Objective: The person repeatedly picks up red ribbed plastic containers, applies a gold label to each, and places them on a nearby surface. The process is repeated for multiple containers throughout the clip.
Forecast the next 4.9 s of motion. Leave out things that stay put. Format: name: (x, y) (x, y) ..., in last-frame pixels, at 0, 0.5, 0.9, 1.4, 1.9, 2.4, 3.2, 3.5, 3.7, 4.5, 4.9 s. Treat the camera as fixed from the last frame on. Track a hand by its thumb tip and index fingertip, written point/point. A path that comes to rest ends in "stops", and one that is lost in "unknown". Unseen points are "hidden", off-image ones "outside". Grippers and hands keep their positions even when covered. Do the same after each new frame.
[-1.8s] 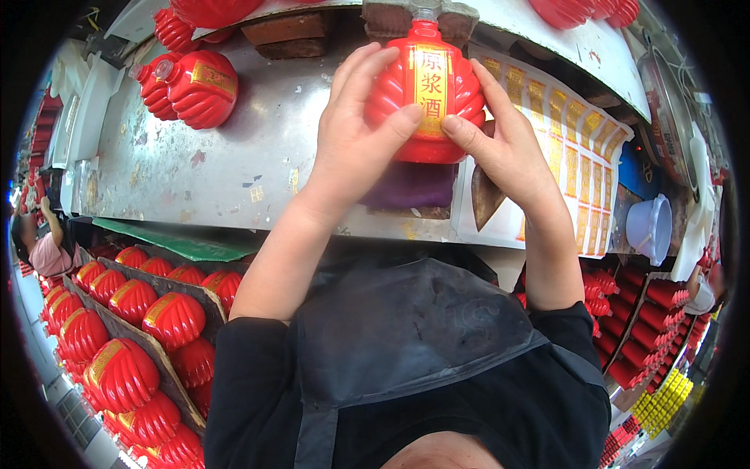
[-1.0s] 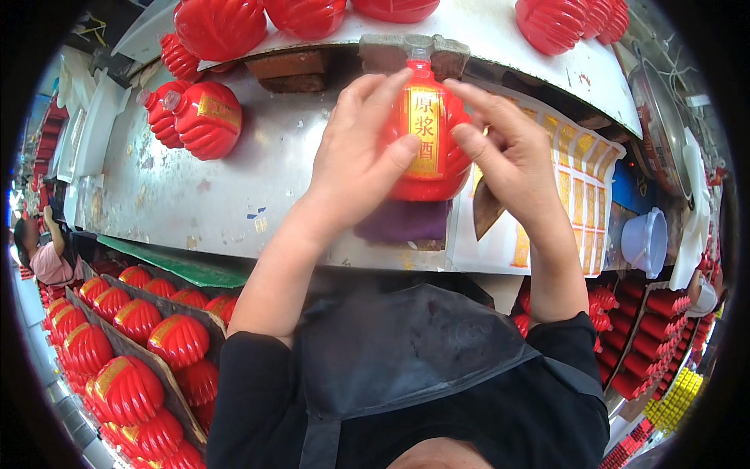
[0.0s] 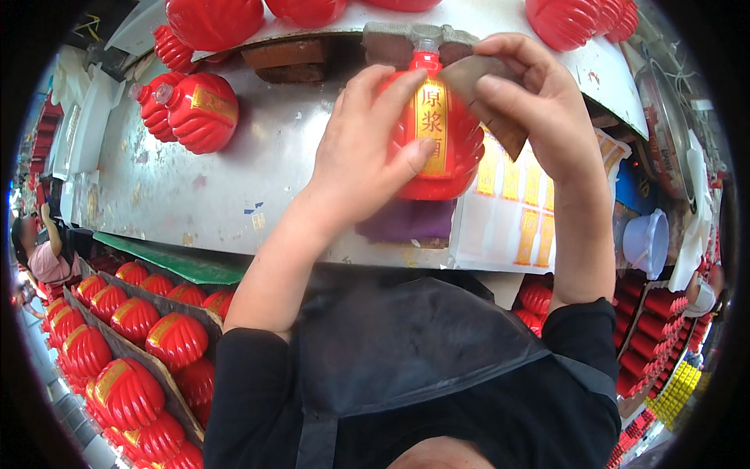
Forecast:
red ribbed plastic bottle: (431, 131) (430, 125) (427, 126) (427, 127) (429, 134) (433, 149) (426, 143) (429, 154) (429, 159) (429, 156) (423, 125)
brown flat scraper: (486, 100) (425, 206) (442, 201) (437, 203) (449, 70) (467, 98) (425, 220) (518, 101) (495, 206) (502, 149) (471, 175)
left hand: (426, 145)/(415, 71) (400, 123)/(391, 76) (397, 124)/(383, 77) (405, 144)/(380, 81) (428, 123)/(389, 52) (451, 153)/(409, 42) (408, 72)/(421, 59) (425, 107)/(425, 63) (434, 127)/(432, 65) (435, 111)/(427, 61) (392, 62)/(402, 47)
right hand: (483, 70)/(461, 58) (438, 233)/(425, 227) (450, 226)/(442, 219) (452, 213)/(450, 198) (446, 69)/(451, 41) (467, 93)/(465, 60) (452, 222)/(440, 220) (530, 89)/(522, 72) (468, 126)/(468, 99) (474, 69)/(465, 94) (416, 223)/(407, 221)

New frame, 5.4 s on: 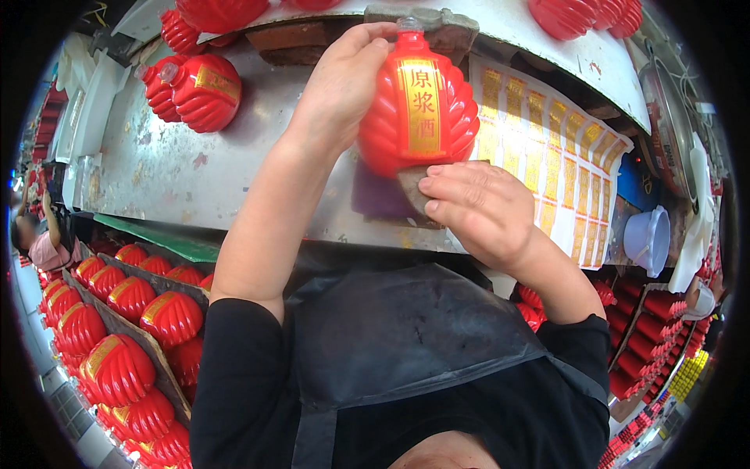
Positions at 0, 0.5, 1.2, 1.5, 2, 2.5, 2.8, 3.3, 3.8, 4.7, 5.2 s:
red ribbed plastic bottle: (418, 108) (419, 146) (213, 144) (131, 137) (147, 113) (137, 108) stops
brown flat scraper: (424, 188) (448, 121) (537, 110) (565, 87) outside hidden (701, 167) (669, 156) (693, 173) hidden hidden
red ribbed plastic bottle: outside outside outside outside outside hidden (699, 129) (670, 128) (695, 142) (423, 113) (415, 100)
gold label: (487, 152) (487, 152) (487, 152) (487, 152) (487, 152) (487, 152) (487, 152) (487, 152) (487, 152) (487, 152) (478, 229)
left hand: (389, 40)/(400, 32) (447, 65)/(450, 59) (156, 114)/(166, 100) (96, 119)/(96, 120) (125, 98)/(123, 97) (112, 91)/(108, 79) (208, 54)/(217, 37) (327, 71)/(338, 62) (386, 130)/(398, 117) (422, 103)/(388, 47) (427, 116)/(379, 46)
right hand: (442, 209)/(436, 205) (465, 117)/(465, 84) (551, 94)/(541, 82) (539, 8)/(541, 24) outside unknown

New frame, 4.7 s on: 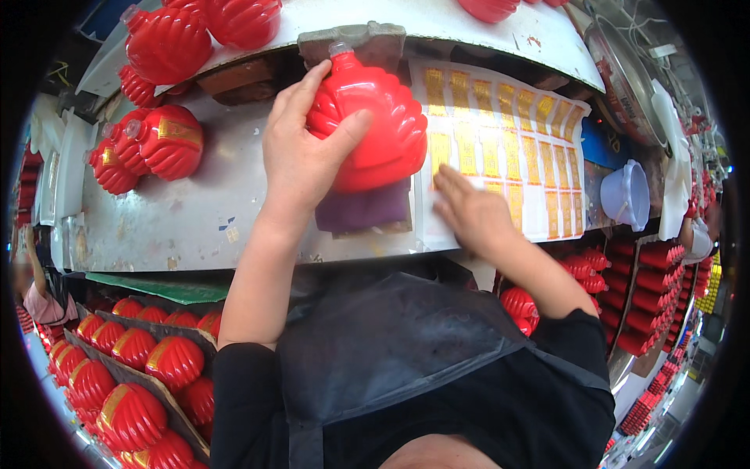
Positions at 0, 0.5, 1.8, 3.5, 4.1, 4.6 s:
red ribbed plastic bottle: (368, 127) (356, 117) (361, 112) outside stops
gold label: (439, 154) (446, 225) (365, 106) outside stops
left hand: (364, 118)/(326, 70) (371, 128)/(318, 71) (368, 120)/(353, 63) unknown
right hand: (438, 205)/(441, 181) (463, 237)/(459, 228) (384, 100)/(376, 62) unknown

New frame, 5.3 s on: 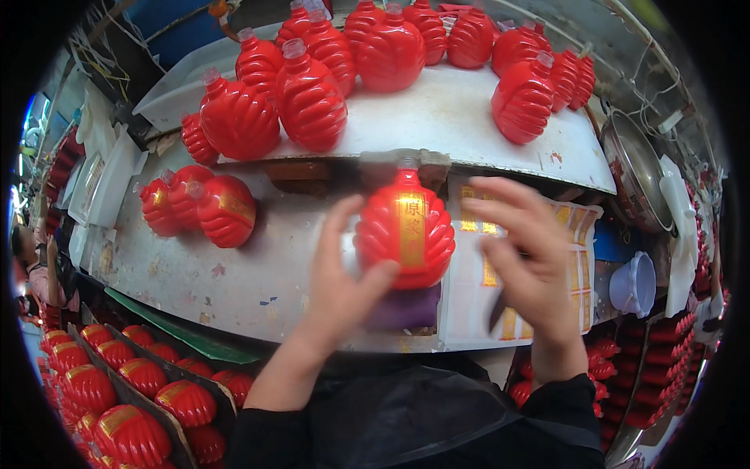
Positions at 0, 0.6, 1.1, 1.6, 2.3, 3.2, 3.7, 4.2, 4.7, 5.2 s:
brown flat scraper: (498, 308) (450, 289) (458, 315) (460, 317) (449, 317) (450, 316) (458, 314) (465, 300) (454, 288) (455, 289)
left hand: (391, 260)/(353, 196) (411, 264)/(375, 203) (397, 251)/(410, 210) (387, 243)/(393, 197) (398, 254)/(384, 197) (402, 253)/(385, 199) (397, 247)/(383, 198) (395, 250)/(372, 192) (409, 257)/(378, 187) (409, 259)/(389, 190)
right hand: (494, 249)/(487, 203) (414, 236)/(415, 192) (426, 266)/(446, 203) (428, 259)/(444, 204) (420, 261)/(447, 197) (420, 260)/(448, 201) (432, 253)/(445, 205) (451, 232)/(453, 193) (419, 238)/(418, 197) (423, 240)/(423, 200)

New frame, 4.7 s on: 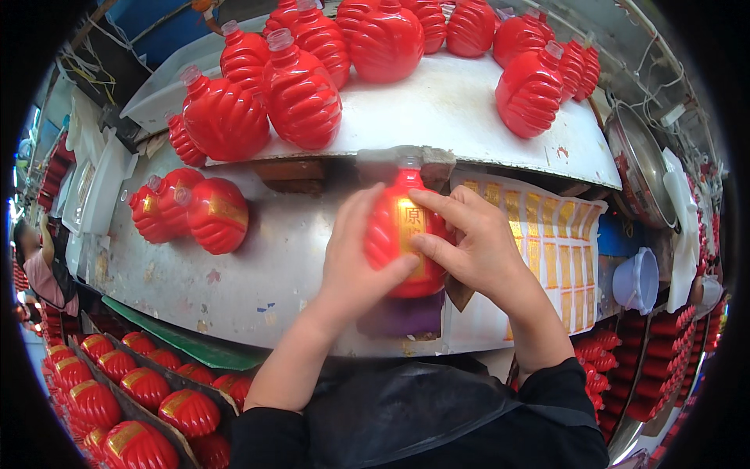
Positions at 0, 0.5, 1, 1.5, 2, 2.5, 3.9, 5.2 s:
brown flat scraper: (459, 293) (460, 294) (416, 207) (435, 268) (430, 287) (430, 195) (441, 219) (459, 299)
red ribbed plastic bottle: (407, 238) (409, 239) (410, 241) (411, 236) (411, 238) (410, 240) (414, 265) (410, 270)
gold label: (411, 236) (413, 237) (411, 243) (411, 235) (411, 235) (412, 240) (412, 271) (414, 280)
left hand: (411, 260)/(377, 187) (412, 262)/(389, 190) (407, 257)/(379, 189) (389, 248)/(371, 203) (392, 255)/(373, 206) (398, 265)/(368, 202) (396, 216)/(394, 172) (398, 235)/(397, 179)
right hand: (422, 241)/(420, 197) (426, 242)/(426, 200) (436, 206)/(427, 181) (440, 295)/(436, 288) (438, 300)/(431, 299) (432, 199)/(433, 171) (447, 218)/(456, 193) (418, 239)/(425, 210)

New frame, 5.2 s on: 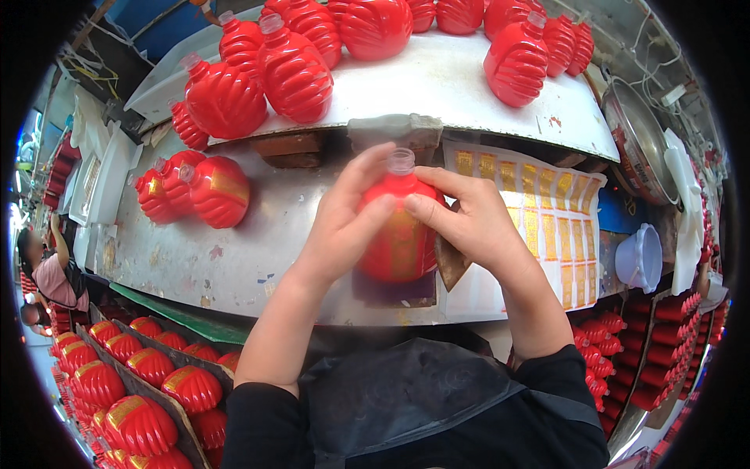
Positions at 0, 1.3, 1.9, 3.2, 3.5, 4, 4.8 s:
brown flat scraper: (451, 263) (396, 260) (443, 195) (420, 117) (318, 75) (632, 125) hidden
red ribbed plastic bottle: (398, 229) (396, 206) (388, 213) (174, 248) (164, 243) stops
red ribbed plastic bottle: (295, 75) (295, 75) (295, 75) (295, 75) (296, 85) (556, 68) (637, 135)
gold label: (402, 239) (396, 207) (401, 211) (180, 244) (175, 242) (165, 240) (165, 240)
left hand: (387, 197)/(386, 145) (357, 149)/(370, 134) (368, 145)/(374, 140) (144, 232)/(136, 230) (156, 233)/(138, 229) (209, 228)/(202, 214) (315, 207)/(320, 197)
right hand: (406, 200)/(415, 176) (400, 290)/(395, 285) (435, 199)/(442, 176) (370, 57)/(379, 22) (270, 47)/(293, 28) (627, 63)/(622, 68) (640, 128)/(642, 123)

